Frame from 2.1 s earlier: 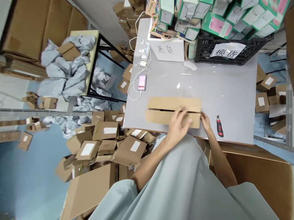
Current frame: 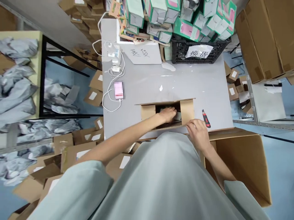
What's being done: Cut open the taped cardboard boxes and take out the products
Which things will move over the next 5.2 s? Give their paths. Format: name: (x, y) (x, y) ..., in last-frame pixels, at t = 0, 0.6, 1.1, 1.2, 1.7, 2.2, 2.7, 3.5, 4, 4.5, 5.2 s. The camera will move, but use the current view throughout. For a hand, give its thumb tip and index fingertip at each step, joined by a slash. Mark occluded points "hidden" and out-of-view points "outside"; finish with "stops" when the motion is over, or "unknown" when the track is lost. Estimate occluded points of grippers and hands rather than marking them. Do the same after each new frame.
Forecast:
brown taped cardboard box: (168, 114) (169, 117) (171, 118) (169, 120) (166, 127) stops
green and pink product box: (174, 115) (166, 113) (159, 112) (155, 112) (152, 120) (151, 126) (160, 108) (158, 107) (165, 107) (162, 109) (162, 107)
left hand: (172, 119)/(175, 114) (174, 117)/(175, 113) (166, 122)/(171, 107) (156, 123)/(157, 99) (149, 123)/(154, 108) (140, 117)/(162, 115) (158, 125)/(155, 108) (155, 125)/(154, 108) (156, 125)/(154, 109) (149, 126)/(156, 114) (154, 125)/(154, 110)
right hand: (186, 126)/(185, 126) (188, 129)/(186, 130) (187, 127)/(186, 128) (184, 127)/(184, 123) (158, 120)/(160, 98) (162, 114)/(162, 89) (163, 97)/(170, 86) (166, 99)/(173, 81) (163, 98)/(174, 82) (171, 94)/(174, 79) (166, 94)/(171, 79)

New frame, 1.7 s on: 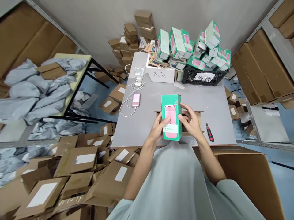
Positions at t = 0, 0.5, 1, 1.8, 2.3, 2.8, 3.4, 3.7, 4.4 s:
green and pink product box: (171, 117) (169, 123) (176, 111) (175, 110) (180, 110) (178, 111) (178, 110) (181, 113) (179, 111)
left hand: (171, 118)/(171, 111) (162, 115)/(175, 119) (174, 123)/(171, 112) (172, 123)/(169, 113) (173, 123)/(170, 113) (167, 123)/(171, 118) (171, 123)/(169, 114) (167, 122)/(173, 119) (169, 124)/(170, 115)
right hand: (178, 116)/(178, 104) (181, 111)/(180, 97) (179, 103)/(184, 97) (183, 103)/(187, 93) (181, 102)/(188, 94) (188, 99)/(188, 92) (184, 99)/(186, 92) (187, 101)/(187, 92) (187, 100)/(189, 91)

